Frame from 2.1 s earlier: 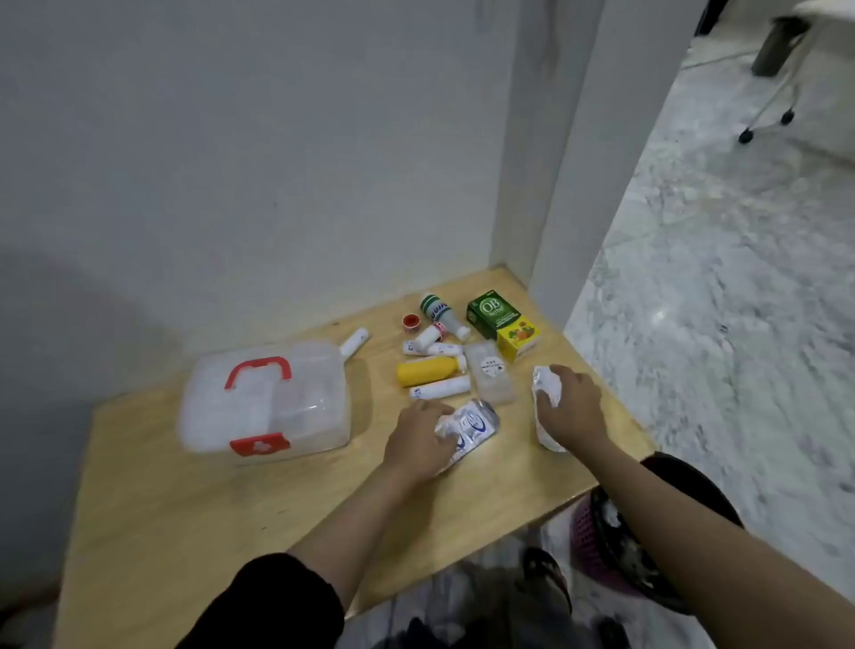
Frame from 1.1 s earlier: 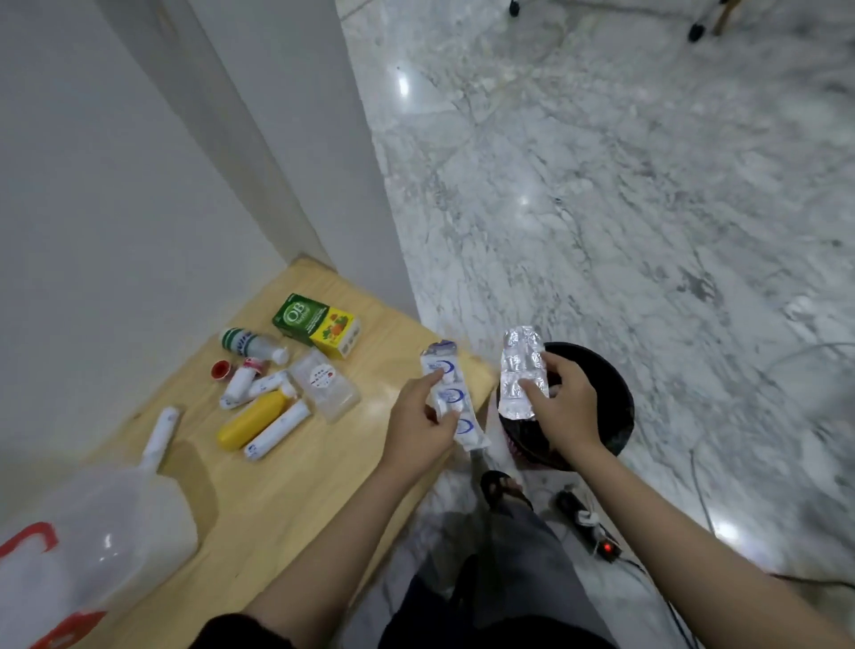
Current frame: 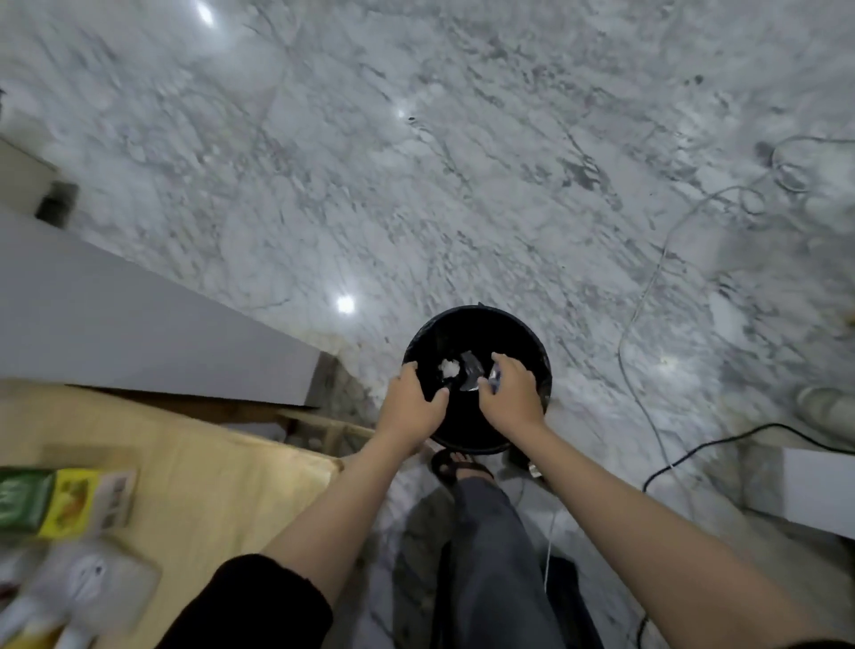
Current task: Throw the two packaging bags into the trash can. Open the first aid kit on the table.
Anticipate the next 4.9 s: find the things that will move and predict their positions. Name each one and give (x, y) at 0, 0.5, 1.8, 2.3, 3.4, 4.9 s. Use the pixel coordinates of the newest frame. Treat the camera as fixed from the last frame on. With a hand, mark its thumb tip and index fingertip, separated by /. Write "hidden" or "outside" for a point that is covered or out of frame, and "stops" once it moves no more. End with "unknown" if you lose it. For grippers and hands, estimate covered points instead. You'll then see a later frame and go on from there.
green and yellow medicine box: (56, 502) (56, 502) (56, 502) (56, 502) (56, 502) outside
left hand: (446, 385)/(414, 360) (19, 604)/outside outside outside outside outside
right hand: (480, 376)/(491, 355) (90, 520)/(93, 460) outside outside outside outside

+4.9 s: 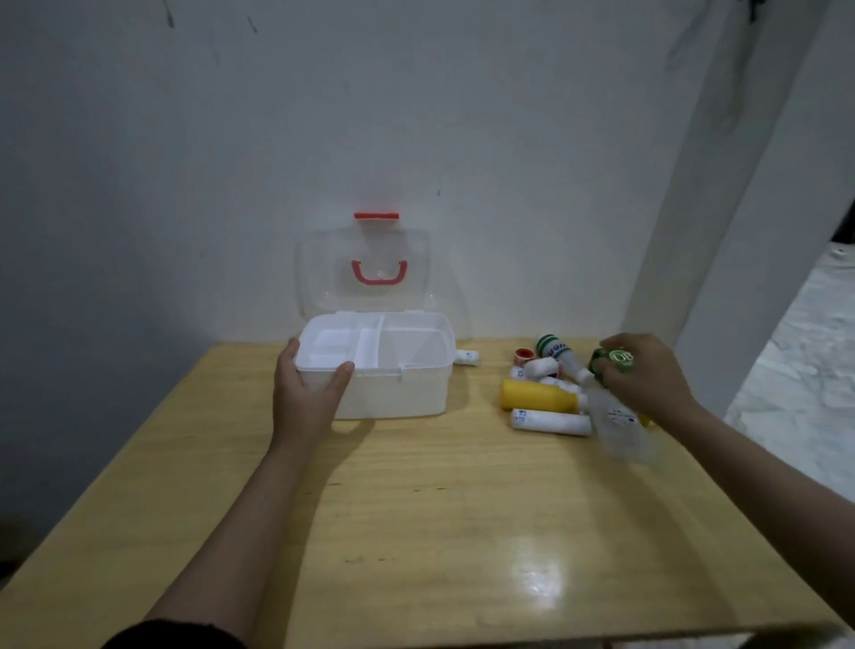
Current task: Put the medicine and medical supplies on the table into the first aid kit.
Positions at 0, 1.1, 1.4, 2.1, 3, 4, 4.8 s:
green and yellow medicine box: (621, 367) (462, 300) (418, 336) (391, 355) stops
clear flat bottle with round label: (620, 424) (620, 424) (620, 424) (620, 424) (609, 416) (556, 343) (406, 337)
left hand: (349, 366)/(297, 337) (358, 359)/(313, 320) (356, 363)/(313, 325) (353, 363)/(312, 326) (343, 359)/(304, 330) (355, 362)/(310, 325) (356, 361)/(307, 323)
right hand: (606, 365)/(606, 349) (486, 307)/(480, 289) (434, 328)/(425, 319) (403, 365)/(405, 352) (578, 410)/(586, 394) (548, 376)/(563, 353) (397, 349)/(410, 323)

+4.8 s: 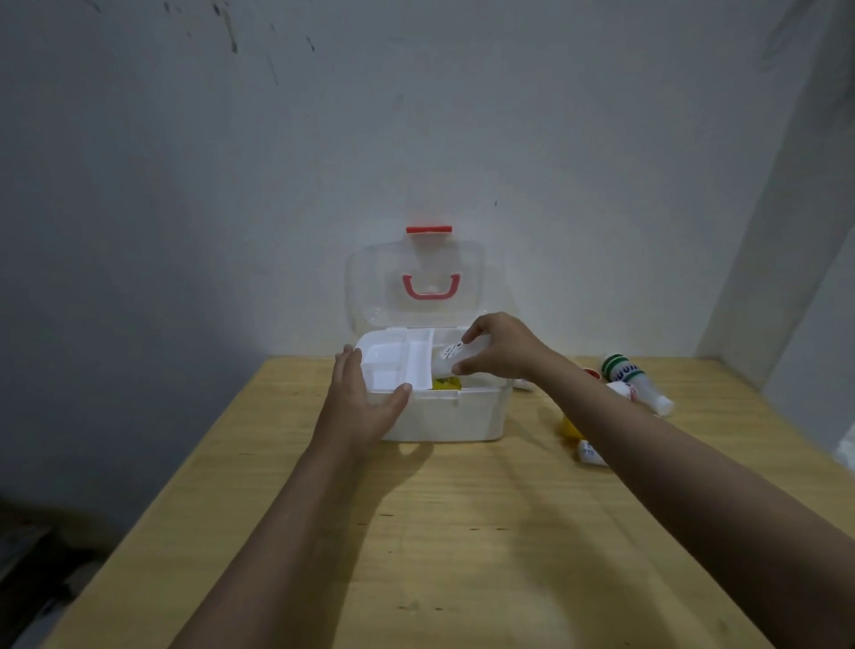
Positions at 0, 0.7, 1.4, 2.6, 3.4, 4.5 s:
yellow bottle with white cap: (569, 428) (569, 428) (569, 428) (617, 418) (476, 370) (444, 375)
right hand: (450, 370)/(463, 342) (438, 379)/(456, 356) (470, 357)/(469, 335) (640, 415)/(637, 403) (498, 341)/(497, 327) (636, 401)/(633, 395)

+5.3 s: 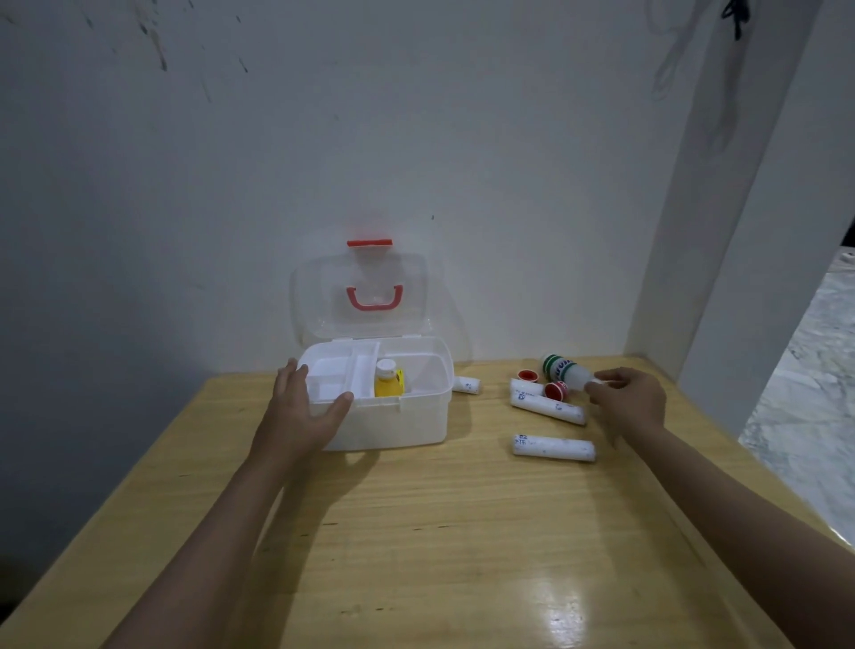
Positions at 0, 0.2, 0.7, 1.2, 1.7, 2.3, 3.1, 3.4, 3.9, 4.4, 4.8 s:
white bottle with green striped label: (570, 373) (570, 362) (440, 355) (420, 375) stops
pair of long white gauze rolls: (552, 436) (552, 436) (552, 436) (552, 436) (552, 436) (536, 420) (504, 338) (441, 349) (434, 352) stops
right hand: (589, 385)/(592, 376) (591, 364)/(593, 352) (464, 333)/(463, 317) (417, 363)/(416, 354) (533, 406)/(530, 391) (554, 446)/(556, 425) (523, 357)/(525, 337) (453, 346)/(443, 340) (433, 365)/(417, 348) (536, 369)/(529, 352) (550, 398)/(551, 374)

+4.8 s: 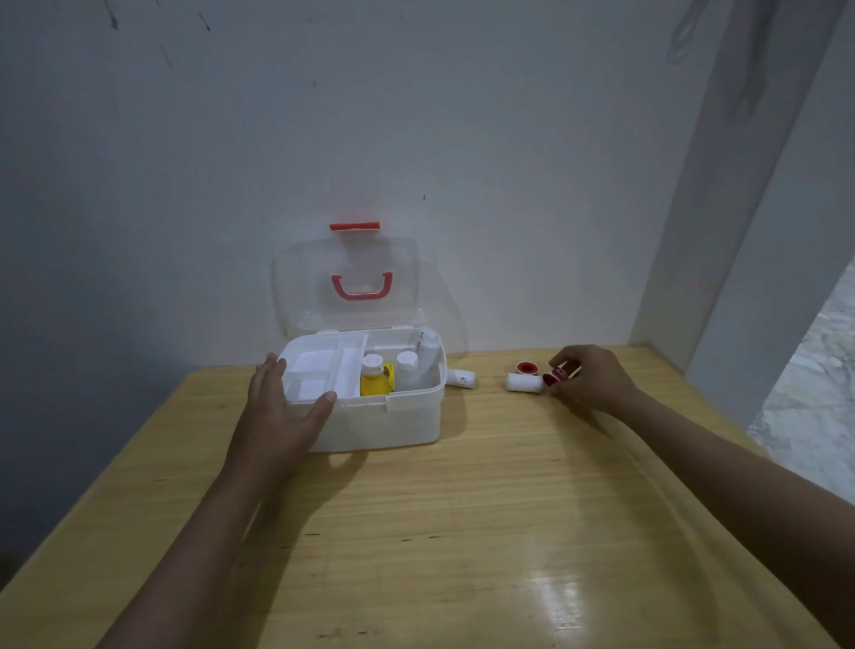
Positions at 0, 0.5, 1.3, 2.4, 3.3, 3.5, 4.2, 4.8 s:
pair of red medical tape rolls: (544, 375) (532, 368) (527, 364) (304, 356) stops
short white gauze roll: (524, 383) (524, 383) (524, 383) (524, 383) (524, 383) (524, 383) (493, 356) (305, 370)
right hand: (551, 392)/(552, 367) (532, 376)/(525, 365) (514, 366)/(522, 364) (308, 361)/(307, 353) (349, 305)/(347, 294) (405, 304)/(404, 296) (480, 366)/(485, 347) (308, 370)/(304, 355)

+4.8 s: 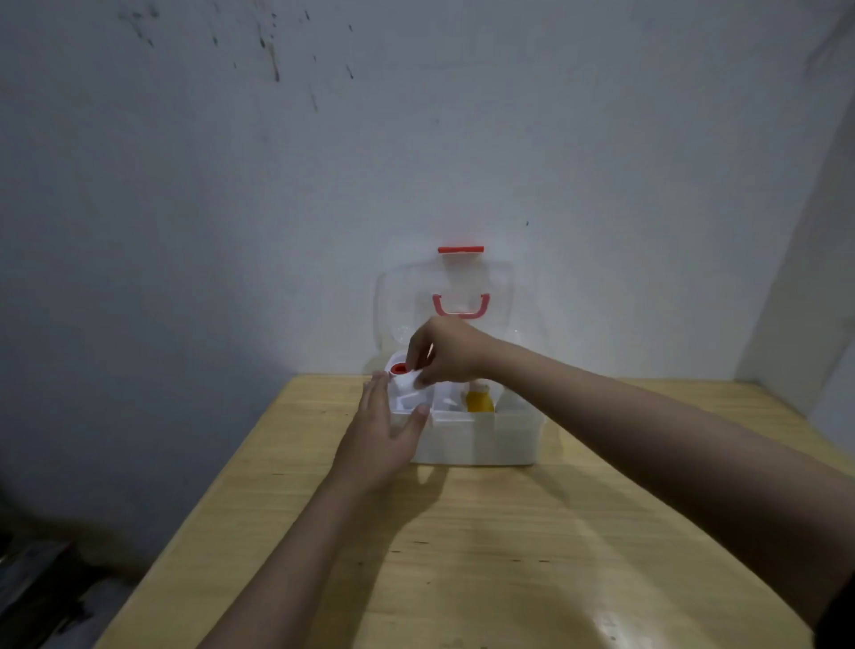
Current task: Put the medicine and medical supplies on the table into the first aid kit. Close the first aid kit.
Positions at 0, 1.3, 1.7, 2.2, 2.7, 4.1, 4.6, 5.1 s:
translucent first aid kit with red handle and latch: (461, 391) (461, 391) (461, 391) (461, 391) (461, 391) (468, 405) (464, 408) (461, 408)
medium white gauze roll: hidden (566, 397) (571, 360) (482, 354) (453, 385) hidden hidden hidden
left hand: (428, 399)/(391, 360) (424, 405)/(384, 365) (424, 404)/(383, 366) (426, 404)/(384, 365) (423, 404)/(382, 365) (437, 386)/(413, 339) (426, 391)/(420, 358) (424, 394)/(419, 362)
right hand: (417, 382)/(411, 368) (580, 397)/(583, 400) (601, 360)/(602, 365) (510, 354)/(509, 354) (456, 371)/(451, 369) (511, 387)/(514, 362) (472, 372)/(474, 367) (460, 405)/(469, 403)

